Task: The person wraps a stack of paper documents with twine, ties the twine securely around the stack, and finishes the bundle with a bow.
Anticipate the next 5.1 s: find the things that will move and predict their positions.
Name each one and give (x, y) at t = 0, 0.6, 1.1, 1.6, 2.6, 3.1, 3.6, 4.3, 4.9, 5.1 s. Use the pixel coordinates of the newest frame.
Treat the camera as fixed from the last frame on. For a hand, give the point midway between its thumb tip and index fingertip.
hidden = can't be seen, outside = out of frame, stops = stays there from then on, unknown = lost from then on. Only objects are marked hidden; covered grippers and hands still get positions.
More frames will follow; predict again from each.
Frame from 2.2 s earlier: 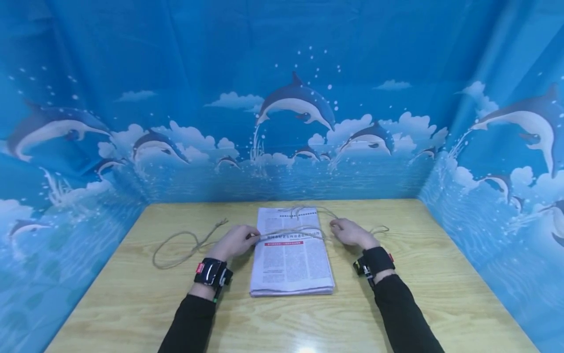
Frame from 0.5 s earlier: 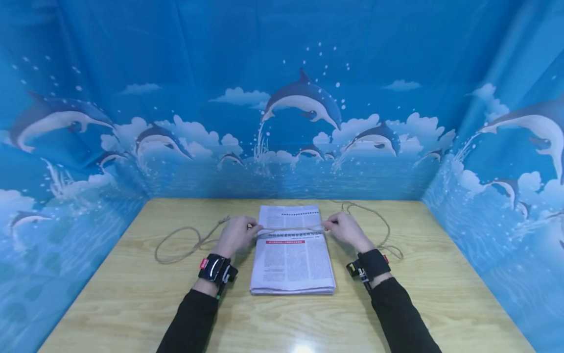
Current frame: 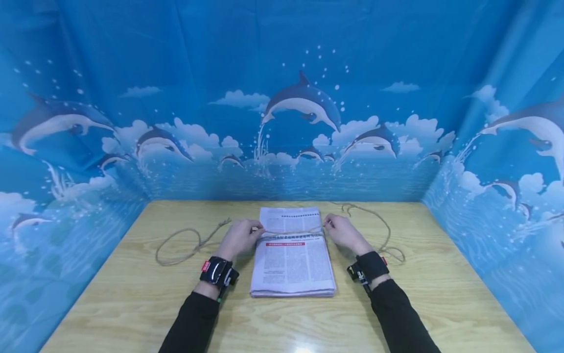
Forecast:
length of brown twine: (292, 233) (292, 238) (293, 239) (293, 240) (292, 237) (295, 238) (295, 243) stops
left hand: (263, 232) (261, 239) (266, 255) (269, 260) (263, 265) (248, 248) (253, 239) (241, 246) stops
right hand: (322, 226) (322, 235) (318, 233) (309, 226) (326, 234) (328, 247) (327, 247) (324, 240) (327, 242) (327, 244)

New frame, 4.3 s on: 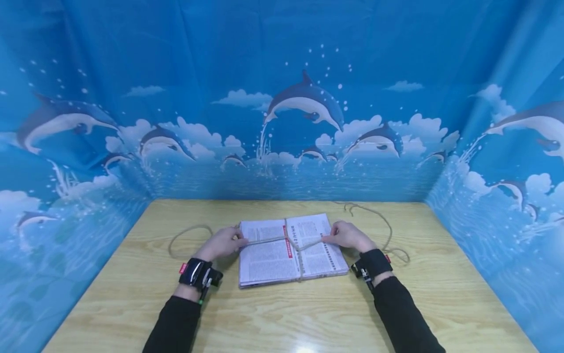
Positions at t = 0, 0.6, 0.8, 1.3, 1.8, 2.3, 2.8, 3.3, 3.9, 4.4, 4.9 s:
stack of printed papers: (292, 250) (291, 250) (292, 250) (292, 254) (292, 253) (292, 254) (291, 245) (289, 230) (292, 233) (291, 240) (290, 243)
length of brown twine: (295, 245) (296, 245) (297, 245) (299, 248) (299, 247) (299, 248) (300, 243) (299, 231) (294, 230) (292, 239) (291, 242)
left hand: (243, 246) (243, 249) (245, 247) (252, 242) (253, 244) (249, 239) (245, 231) (245, 222) (246, 228) (242, 231) (240, 239)
right hand: (326, 240) (330, 242) (329, 244) (331, 246) (331, 246) (330, 246) (328, 241) (329, 220) (343, 225) (334, 233) (333, 231)

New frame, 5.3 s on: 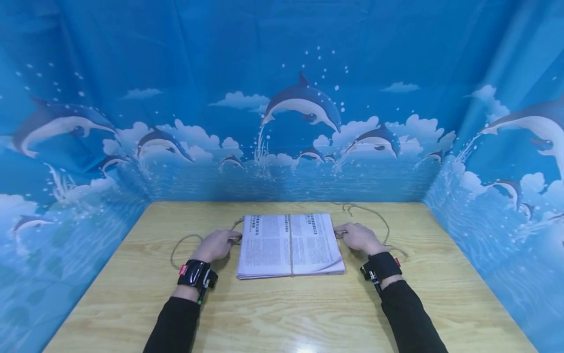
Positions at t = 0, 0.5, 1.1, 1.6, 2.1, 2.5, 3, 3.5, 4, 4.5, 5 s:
length of brown twine: (291, 244) (292, 245) (292, 245) (292, 245) (292, 245) (291, 246) (291, 246) (262, 247) (276, 253) (263, 257) (282, 258)
left hand: (237, 239) (226, 245) (233, 223) (250, 213) (261, 189) (293, 167) (330, 153) (345, 177) (350, 207) (330, 221) (351, 221)
right hand: (337, 231) (345, 234) (348, 208) (355, 186) (392, 173) (393, 174) (392, 175) (393, 175) (394, 175) (400, 175) (403, 176)

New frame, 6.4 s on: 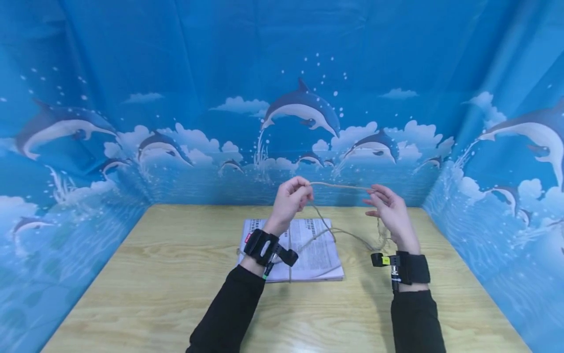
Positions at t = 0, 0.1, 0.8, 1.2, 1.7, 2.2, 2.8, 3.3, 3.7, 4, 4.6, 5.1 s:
length of brown twine: (301, 248) (300, 250) (290, 257) (289, 256) (290, 256) (290, 259) (289, 239) (289, 248) (290, 247) (288, 236) stops
left hand: (311, 189) (302, 190) (265, 205) (250, 201) (229, 196) (213, 213) (204, 230) (248, 230) (248, 254) (245, 242) (245, 239) (235, 237)
right hand: (370, 189) (364, 191) (340, 201) (333, 205) (325, 214) (326, 238) (345, 229) (334, 232) (327, 239) stops

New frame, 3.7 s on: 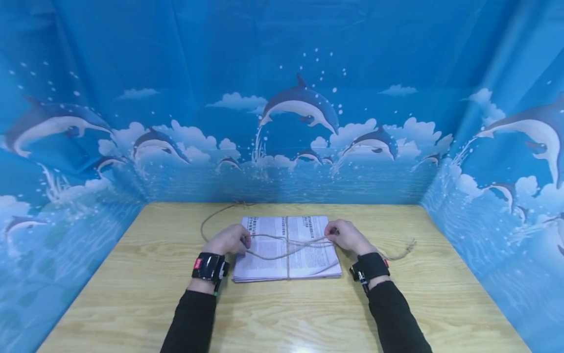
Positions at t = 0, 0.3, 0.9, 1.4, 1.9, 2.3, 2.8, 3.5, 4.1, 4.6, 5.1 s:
length of brown twine: (288, 245) (287, 233) (288, 236) (289, 235) (289, 237) (289, 238) (289, 239) (301, 238) (296, 239) stops
left hand: (246, 253) (243, 240) (243, 237) (233, 235) (235, 235) (246, 231) (281, 247) (291, 243) (290, 239) (294, 245) (293, 244)

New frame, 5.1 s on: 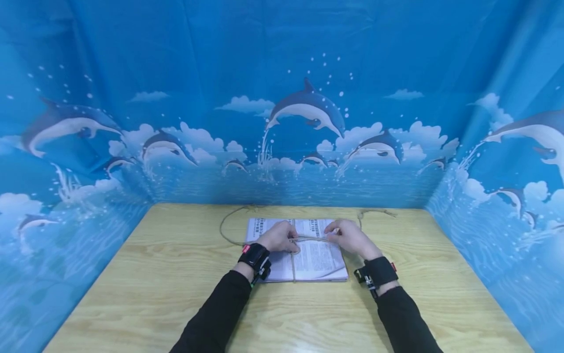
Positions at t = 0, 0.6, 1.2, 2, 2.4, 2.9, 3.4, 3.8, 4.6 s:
left hand: (298, 246) (297, 246) (297, 246) (299, 241) (300, 243) (298, 239) (298, 234) (302, 236) (291, 239)
right hand: (324, 237) (302, 254) (321, 253) (349, 210) (354, 220) (361, 220) (357, 222) stops

